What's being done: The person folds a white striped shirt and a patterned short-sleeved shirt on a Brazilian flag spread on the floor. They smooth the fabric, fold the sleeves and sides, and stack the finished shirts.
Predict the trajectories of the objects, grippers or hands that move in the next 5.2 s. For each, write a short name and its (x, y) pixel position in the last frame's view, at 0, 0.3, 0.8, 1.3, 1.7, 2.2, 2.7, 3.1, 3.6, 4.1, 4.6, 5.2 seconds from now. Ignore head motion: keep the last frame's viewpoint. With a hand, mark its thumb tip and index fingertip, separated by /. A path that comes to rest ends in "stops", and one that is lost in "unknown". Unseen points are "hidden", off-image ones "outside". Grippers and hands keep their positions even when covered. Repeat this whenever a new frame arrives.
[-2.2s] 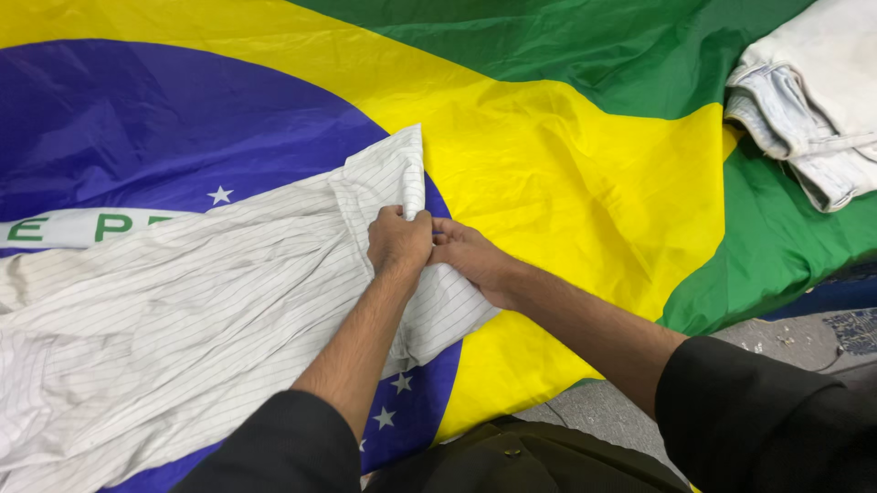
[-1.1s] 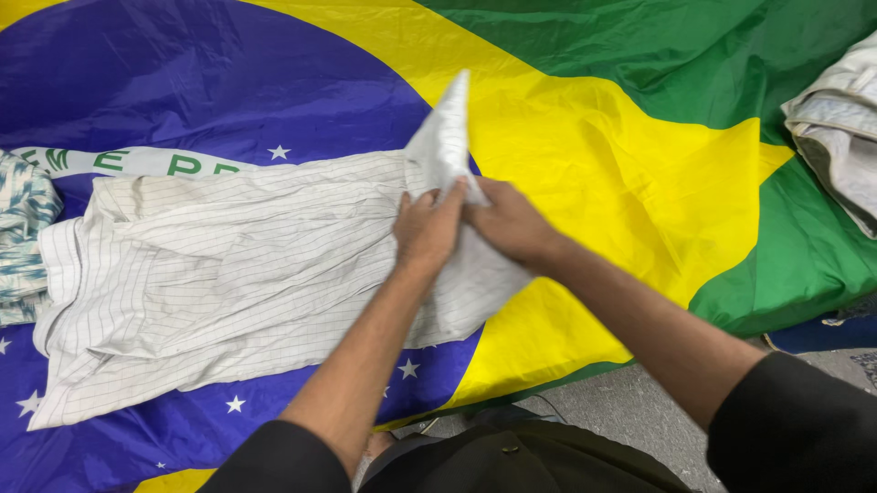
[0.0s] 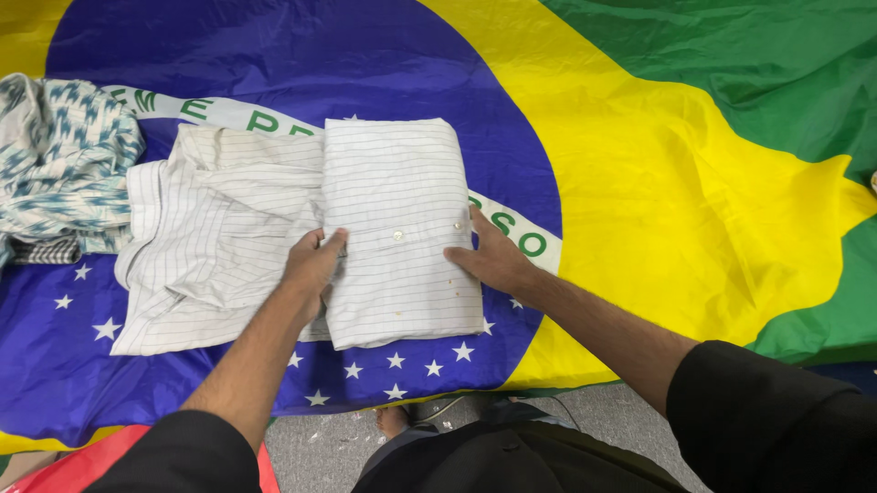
white striped shirt: (329, 233) (324, 229) (319, 241) (324, 240) (298, 227) (281, 235) (307, 242) (276, 234) (247, 226) (371, 137) (437, 181) (455, 245)
left hand: (344, 231)/(343, 236) (349, 232)/(335, 216) (404, 304)/(376, 262) (395, 258)/(364, 231) (270, 136)/(306, 164) (243, 229)/(195, 197) (304, 240)/(274, 216) (281, 208)/(258, 204) (232, 176)/(209, 170) (309, 98)/(346, 98) (370, 202)/(392, 187) (421, 275)/(406, 288)
right hand: (447, 253)/(475, 209) (452, 234)/(458, 242) (447, 226)/(454, 236) (443, 216)/(450, 224) (313, 169)/(316, 154) (319, 249)/(341, 205) (354, 246)/(368, 253) (298, 218)/(305, 214) (276, 210)/(289, 202) (481, 138)/(397, 179) (524, 119)/(486, 151) (561, 215)/(575, 217)

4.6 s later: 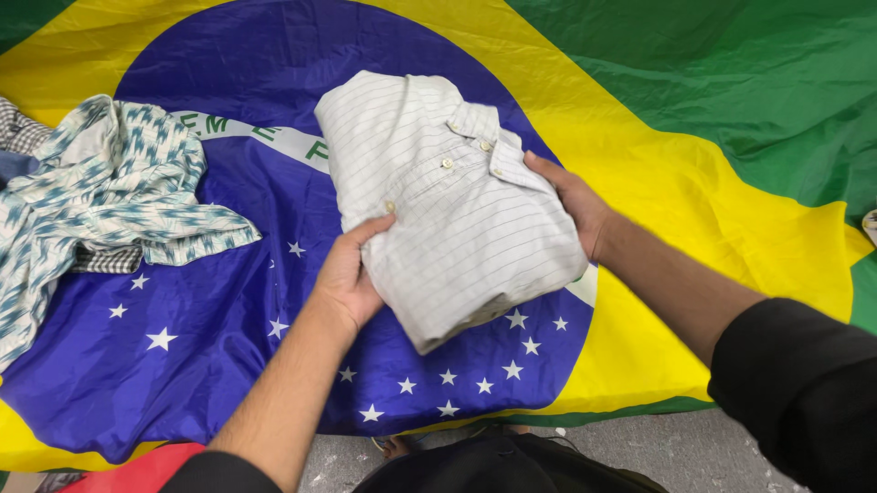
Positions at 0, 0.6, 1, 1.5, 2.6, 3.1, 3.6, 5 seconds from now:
white striped shirt: (449, 205) (458, 263) (456, 259) (482, 243) (517, 255) (511, 272) (597, 212) (646, 176)
left hand: (392, 220)/(408, 211) (427, 295)/(410, 309) (405, 268)/(402, 282) (433, 278)/(437, 283) (439, 239)/(439, 255) (429, 275)/(413, 272) (509, 211)/(498, 191) (544, 268)/(563, 231)
right hand: (527, 154)/(492, 182) (557, 242)/(568, 246) (544, 306)/(538, 338) (592, 247)/(570, 255) (585, 250)/(576, 249) (581, 260)/(589, 261) (678, 214)/(667, 199) (622, 265)/(630, 220)

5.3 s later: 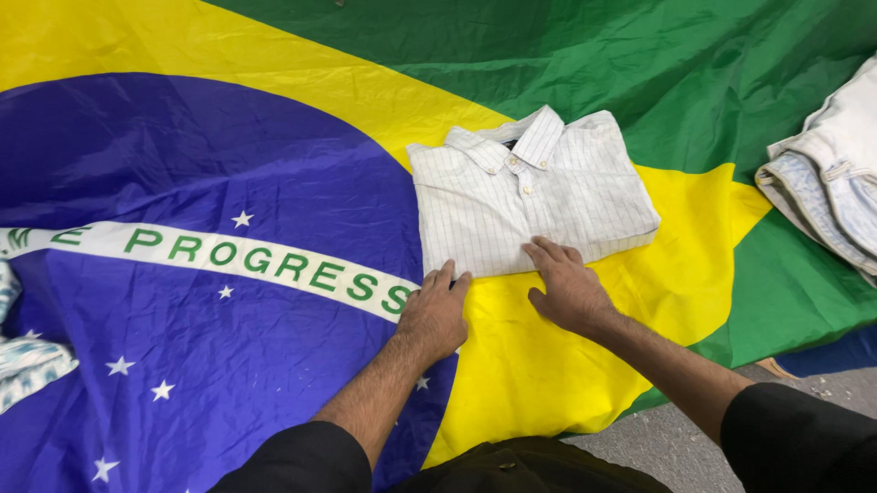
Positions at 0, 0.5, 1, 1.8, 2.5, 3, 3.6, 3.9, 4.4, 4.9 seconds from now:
teal patterned short-sleeved shirt: (25, 363) (25, 363) (25, 363) outside outside outside outside outside (168, 305) (186, 355)
left hand: (450, 318)/(462, 271) (427, 388)/(428, 363) (339, 426)/(344, 398) outside (60, 401)/(90, 373) (43, 472)/outside outside outside outside (16, 395)/(40, 381)
right hand: (532, 294)/(529, 245) (464, 330)/(453, 312) (363, 388)/(355, 378) (238, 403)/(233, 388) outside/(35, 367) (104, 298)/(90, 299) (200, 219)/(170, 222) (293, 122)/(250, 120) (566, 115)/(525, 97) (431, 353)/(450, 346)

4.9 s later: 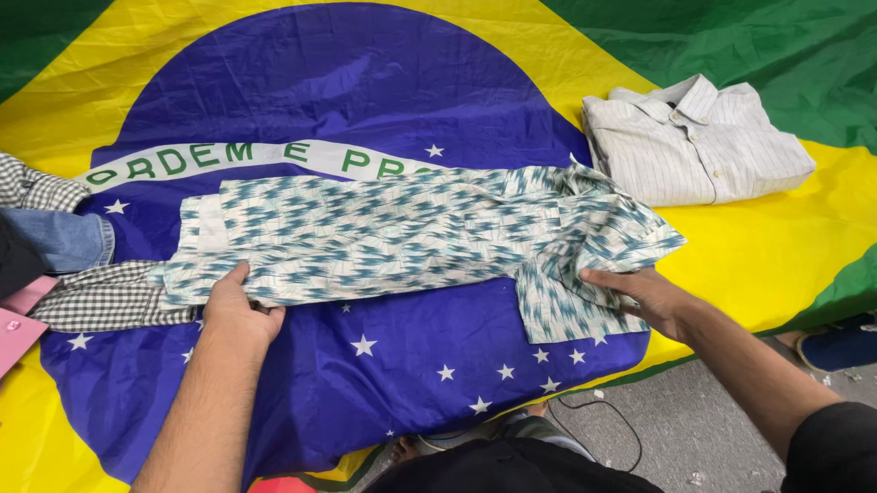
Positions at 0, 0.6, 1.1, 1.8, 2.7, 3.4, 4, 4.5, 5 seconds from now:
teal patterned short-sleeved shirt: (418, 236) (424, 224) (435, 218) (425, 278) (420, 270) (406, 283) (393, 263) (394, 253) (372, 241)
left hand: (243, 263)/(251, 260) (222, 242)/(234, 240) (151, 209)/(163, 187) (203, 198)/(213, 208) (248, 161)/(250, 169) (231, 259)/(218, 265) (296, 252)/(273, 237) (309, 278)/(286, 265) (253, 337)/(224, 360)
right hand: (585, 276)/(587, 280) (653, 183)/(634, 182) (829, 93)/(803, 101) (662, 103)/(645, 109) (594, 97)/(582, 105) (607, 181)/(604, 184) (626, 199)/(649, 182) (592, 222)/(588, 223) (587, 183)/(585, 164)

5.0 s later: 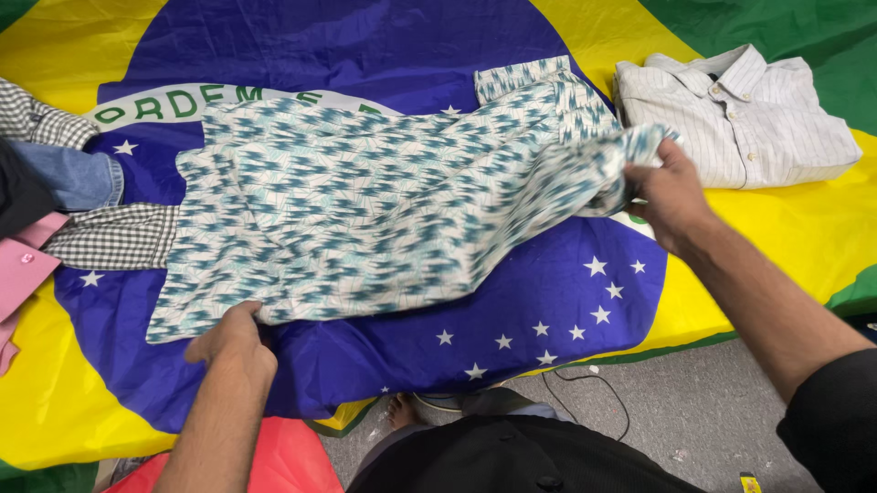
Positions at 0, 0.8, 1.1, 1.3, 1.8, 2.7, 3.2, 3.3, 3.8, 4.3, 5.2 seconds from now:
teal patterned short-sleeved shirt: (384, 212) (403, 225) (412, 218) (417, 214) (416, 260) (423, 262) (409, 191) (409, 191) (399, 169) (414, 170) (412, 176)
left hand: (257, 305)/(227, 327) (254, 293)/(269, 286) (251, 260)/(266, 253) (245, 271)/(261, 263) (179, 301)/(101, 304) (283, 122)/(259, 137) (296, 117)/(259, 75) (315, 173)/(285, 144) (418, 308)/(419, 271) (467, 297)/(462, 276) (540, 314)/(537, 324)
right hand: (624, 168)/(625, 147) (645, 197)/(612, 216) (618, 232)/(605, 236) (683, 208)/(660, 217) (669, 210)/(666, 217) (632, 77)/(636, 89) (624, 43)/(645, 12) (607, 110)/(617, 91) (605, 274)/(639, 257) (609, 270)/(602, 267) (618, 288)/(619, 302)

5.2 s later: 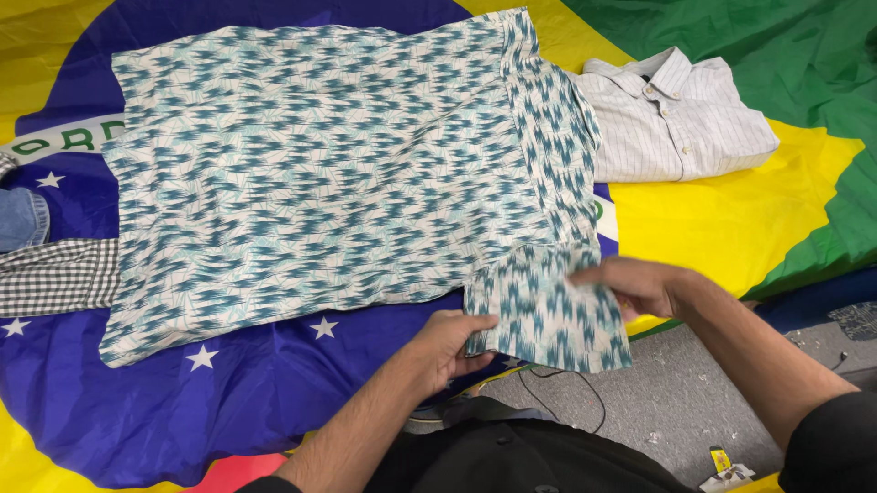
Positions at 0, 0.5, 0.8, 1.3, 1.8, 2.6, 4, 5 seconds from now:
teal patterned short-sleeved shirt: (356, 185) (360, 180) (358, 172) (355, 173) (349, 168) (355, 183) (346, 193) (373, 188)
left hand: (494, 317)/(493, 327) (446, 321)/(433, 301) (502, 307)/(461, 256) (491, 248)/(487, 245) (447, 260)/(431, 250) (460, 295)/(449, 285) (482, 295)/(466, 312) (424, 339)/(434, 310)
right hand: (568, 284)/(570, 298) (556, 269)/(551, 278) (509, 237)/(505, 244) (521, 255)/(528, 172) (545, 201)/(553, 223) (589, 268)/(601, 262) (588, 281)/(596, 286) (573, 251)/(575, 253)

